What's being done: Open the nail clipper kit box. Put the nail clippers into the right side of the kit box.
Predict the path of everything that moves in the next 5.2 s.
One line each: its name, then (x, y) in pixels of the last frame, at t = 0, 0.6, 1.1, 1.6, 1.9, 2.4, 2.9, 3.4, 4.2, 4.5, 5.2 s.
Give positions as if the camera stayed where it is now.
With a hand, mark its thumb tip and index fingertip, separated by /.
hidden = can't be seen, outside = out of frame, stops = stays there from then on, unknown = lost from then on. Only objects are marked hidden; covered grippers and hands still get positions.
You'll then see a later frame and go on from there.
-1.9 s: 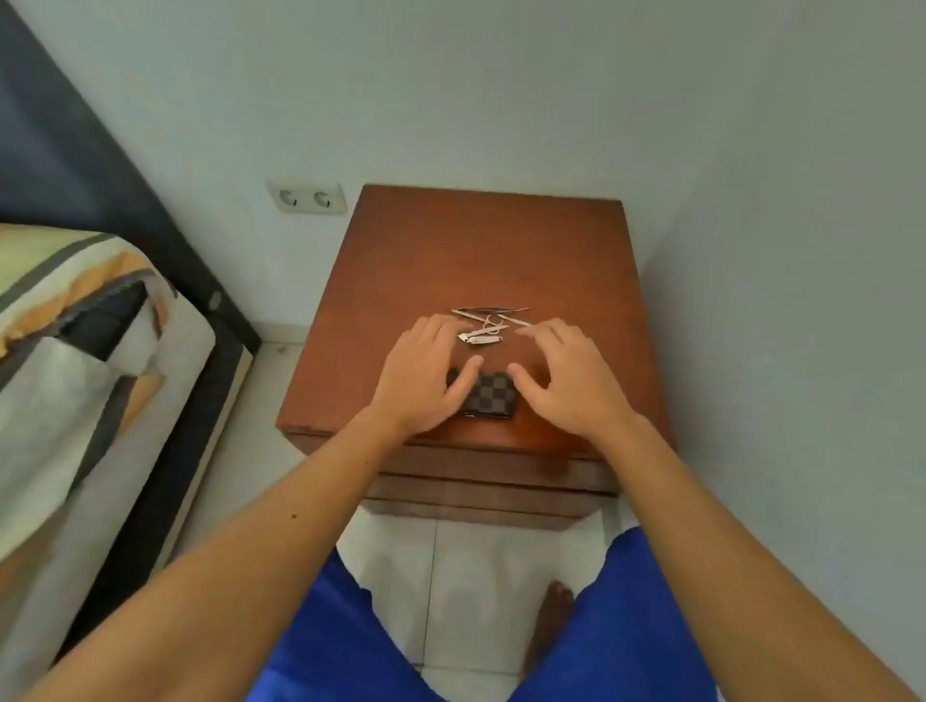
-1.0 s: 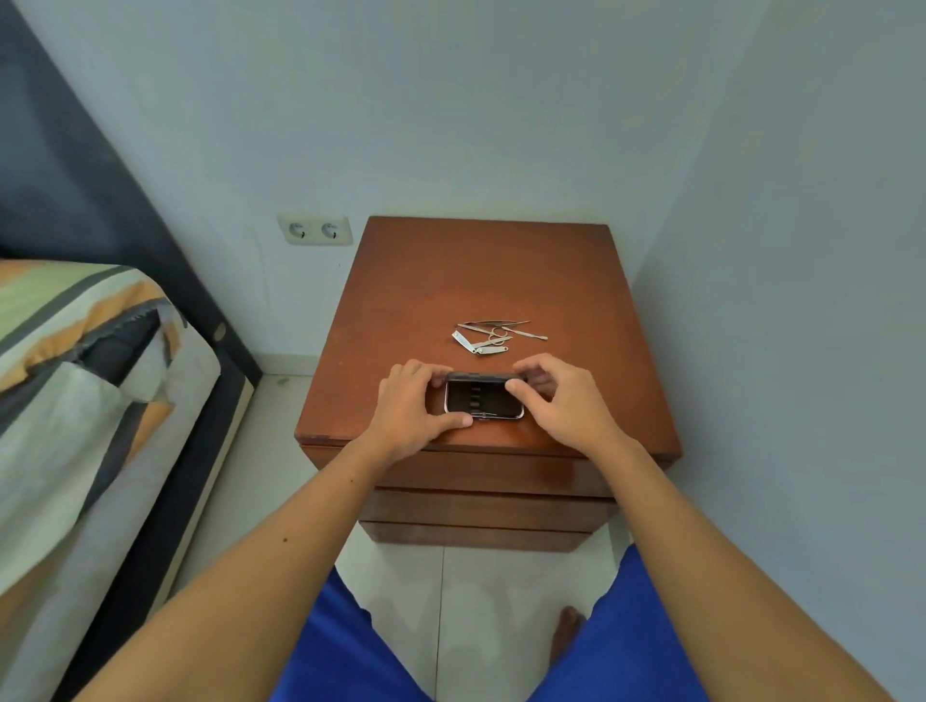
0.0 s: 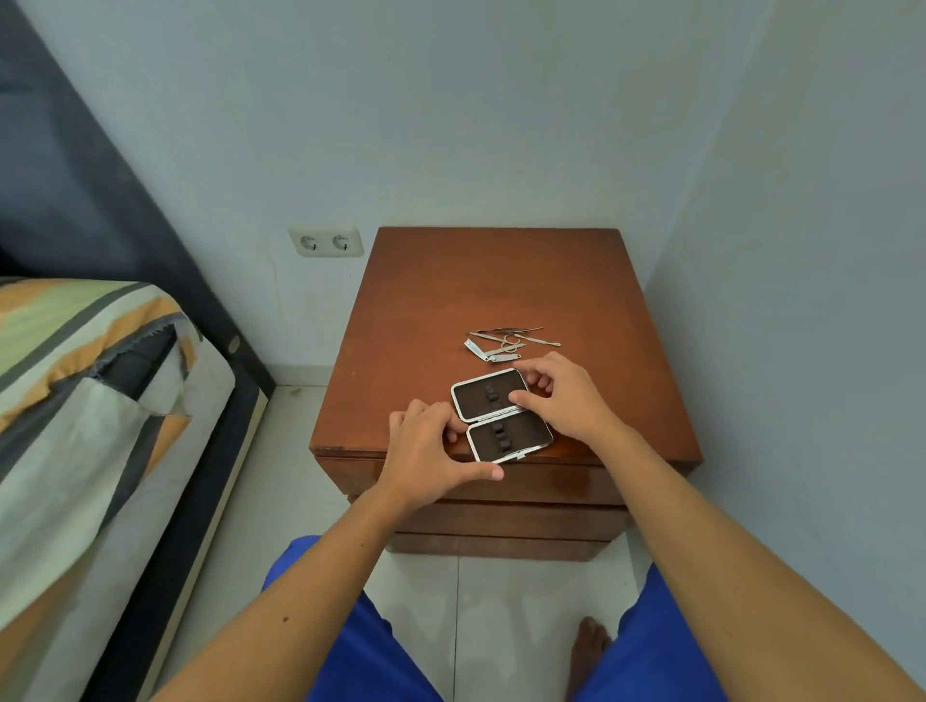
small silver nail clipper: (503, 358) (503, 358) (503, 358) (503, 358) (502, 357) (527, 369) (515, 406) (517, 421) stops
large silver nail clipper: (476, 349) (476, 349) (476, 349) (476, 349) (476, 349) (476, 349) (476, 349) (476, 349) (476, 349) (471, 345) (525, 377)
left hand: (505, 474)/(462, 440) (474, 394)/(466, 392) (472, 432)/(446, 441) (460, 409)/(441, 424) (458, 386)/(454, 381) stops
right hand: (513, 397)/(513, 366) (544, 428)/(546, 421) (521, 381)/(526, 382) (525, 373)/(533, 367) (497, 362)/(495, 349) (525, 359)/(524, 343) (514, 398)/(511, 386) (519, 408)/(511, 397) (507, 378)/(503, 368) (469, 346)/(471, 341) (534, 370)/(520, 358)

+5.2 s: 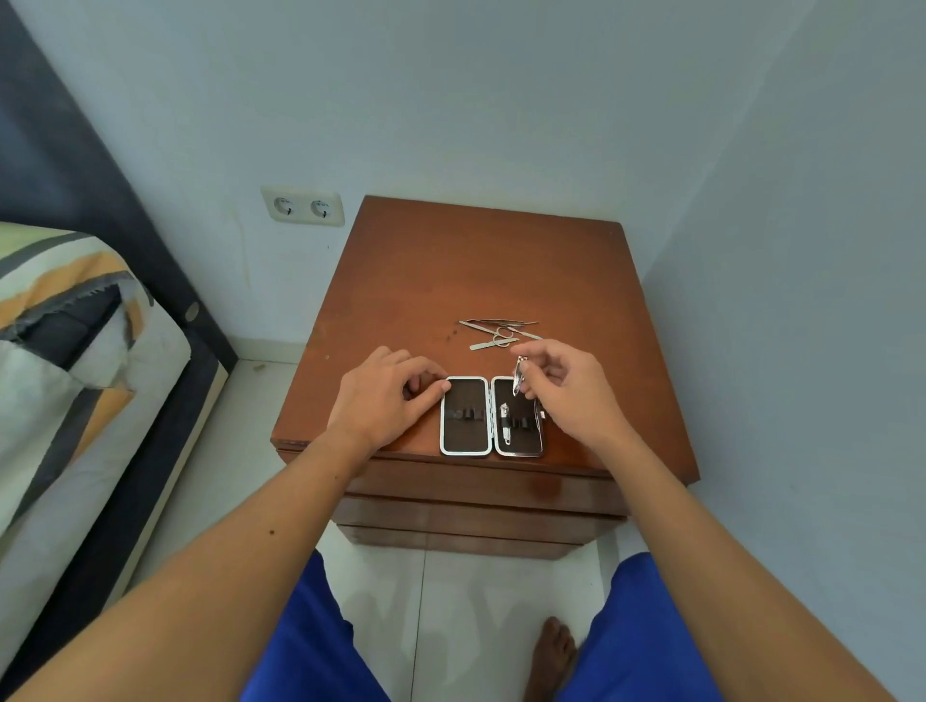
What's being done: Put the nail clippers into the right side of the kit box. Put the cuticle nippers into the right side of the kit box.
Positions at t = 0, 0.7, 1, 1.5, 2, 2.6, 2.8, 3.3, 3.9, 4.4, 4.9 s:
large silver nail clipper: (519, 376) (526, 406) (527, 421) stops
small silver cuticle scissors: (493, 333) (493, 333) (493, 333) (493, 333) (493, 333) (485, 334) (486, 336) (488, 338) (492, 335) (495, 319) (503, 295)
right hand: (530, 369)/(515, 355) (530, 410)/(521, 393) (520, 440)/(517, 407) (527, 385)/(527, 371) (494, 337)/(491, 316) (494, 347)/(494, 332) (493, 348)/(495, 326) (494, 348)/(495, 318) (500, 341)/(501, 333) (503, 323)/(504, 324) (510, 313)/(511, 311)

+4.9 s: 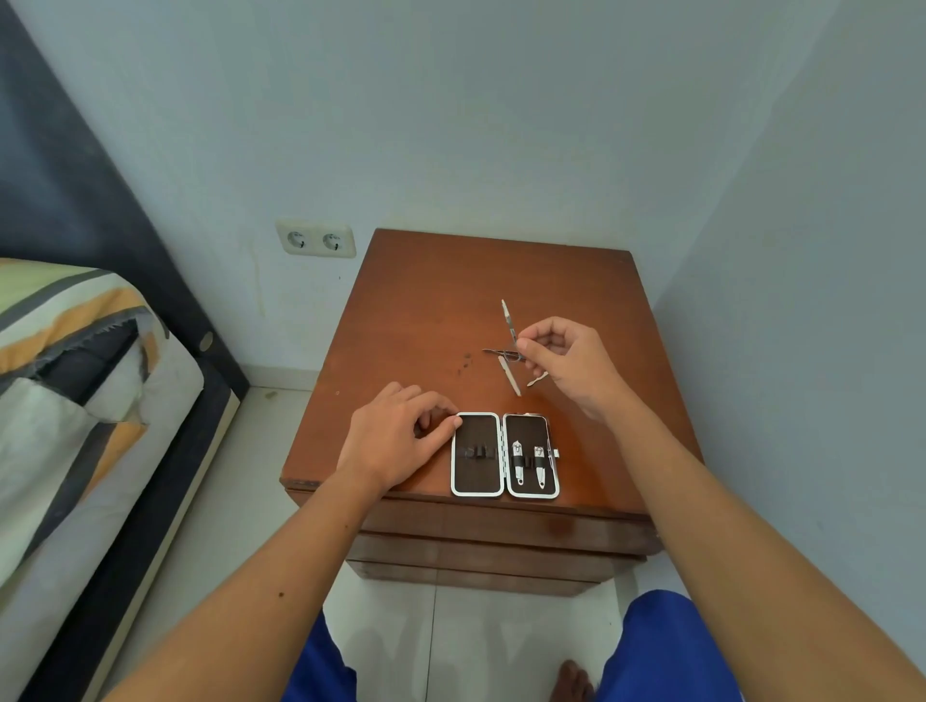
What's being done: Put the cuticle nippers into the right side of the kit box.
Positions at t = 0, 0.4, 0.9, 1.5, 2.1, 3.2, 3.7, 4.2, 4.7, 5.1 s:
small silver cuticle scissors: (514, 331) (520, 346) (532, 372) (535, 393) (537, 395) (528, 427) (528, 428) (529, 441) (529, 447) (528, 449)
right hand: (520, 348)/(522, 345) (526, 366)/(527, 352) (548, 374)/(539, 367) (551, 386)/(542, 372) (549, 383)/(544, 370) (531, 418)/(525, 399) (529, 418)/(524, 398) (522, 457)/(520, 411) (524, 470)/(521, 425) (522, 474)/(517, 428)

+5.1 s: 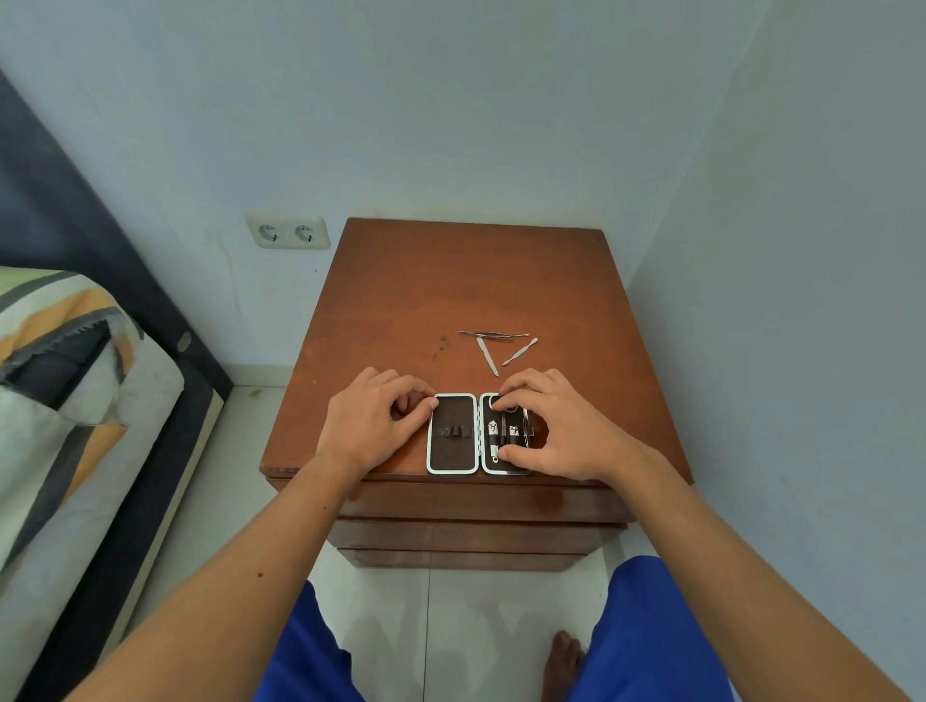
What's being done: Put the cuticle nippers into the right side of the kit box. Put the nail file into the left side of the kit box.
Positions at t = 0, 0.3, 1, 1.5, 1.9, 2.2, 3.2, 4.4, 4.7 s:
metal tweezers: (486, 334) (486, 334) (486, 334) (486, 334) (486, 334) (484, 334) (478, 351) (456, 415) (454, 430)
right hand: (498, 449)/(493, 406) (497, 459)/(491, 410) (499, 465)/(493, 418) (495, 461)/(492, 407) (505, 372)/(501, 366) (498, 336)/(491, 332) (476, 356)/(476, 317) (448, 421)/(451, 382) (445, 452)/(449, 392)

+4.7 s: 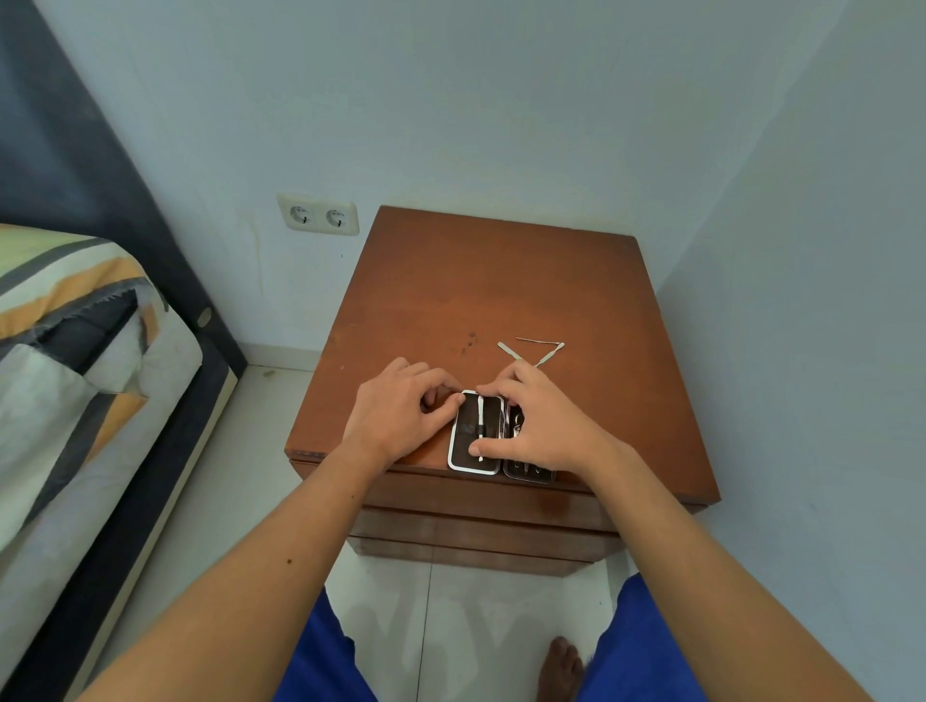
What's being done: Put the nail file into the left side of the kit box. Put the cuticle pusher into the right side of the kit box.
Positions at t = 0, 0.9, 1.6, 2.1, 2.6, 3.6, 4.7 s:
slim metal cuticle pusher: (548, 355) (548, 355) (551, 355) (510, 369) (474, 393) (465, 419) (470, 433)
left hand: (460, 393)/(456, 391) (460, 393)/(456, 390) (460, 393)/(457, 389) (460, 391)/(458, 389) (460, 391)/(458, 388) (457, 479)/(463, 386) (462, 473)/(465, 387)
right hand: (471, 449)/(476, 389) (479, 435)/(482, 394) (534, 361)/(561, 342) (512, 363)/(521, 345) (477, 387)/(483, 371) (461, 425)/(464, 386) (522, 356)/(523, 365)

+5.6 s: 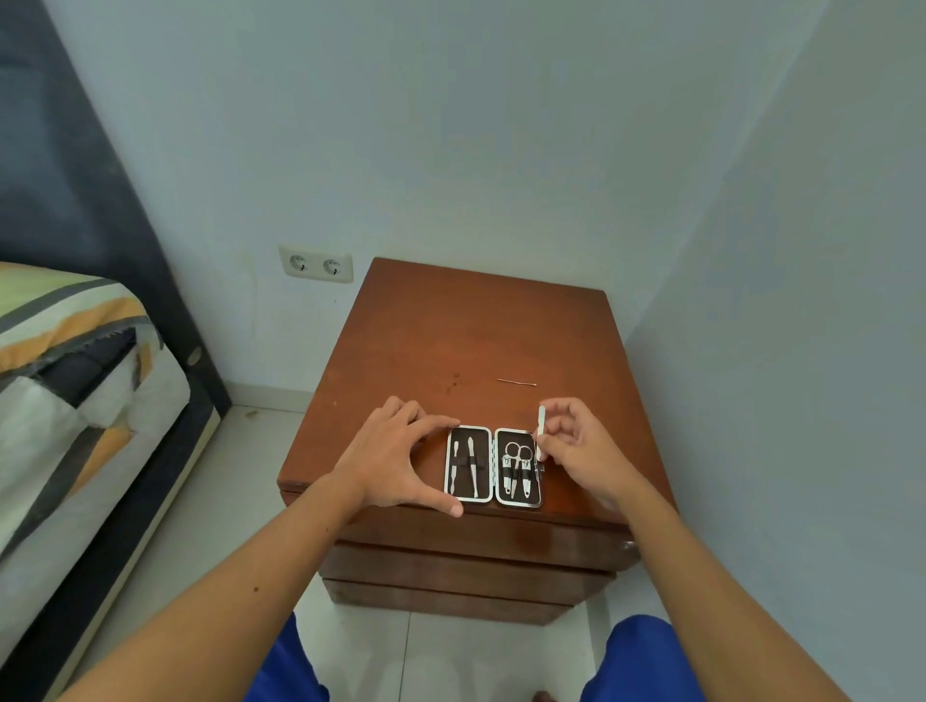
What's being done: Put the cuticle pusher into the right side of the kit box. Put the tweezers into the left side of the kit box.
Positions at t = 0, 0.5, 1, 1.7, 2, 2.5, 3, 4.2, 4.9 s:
flat metal nail file: (540, 431) (498, 429) (483, 443) (484, 460) stops
thin metal ear pick: (517, 382) (517, 382) (517, 382) (517, 382) (517, 382) (506, 381) (495, 404) (467, 434) (465, 445)
right hand: (538, 440)/(540, 410) (502, 422)/(498, 405) (485, 433)/(479, 419) (478, 481)/(476, 439) (508, 406)/(502, 398) (516, 378)/(520, 377) (501, 407)/(480, 393) (465, 442)/(466, 426) (460, 457)/(463, 420)

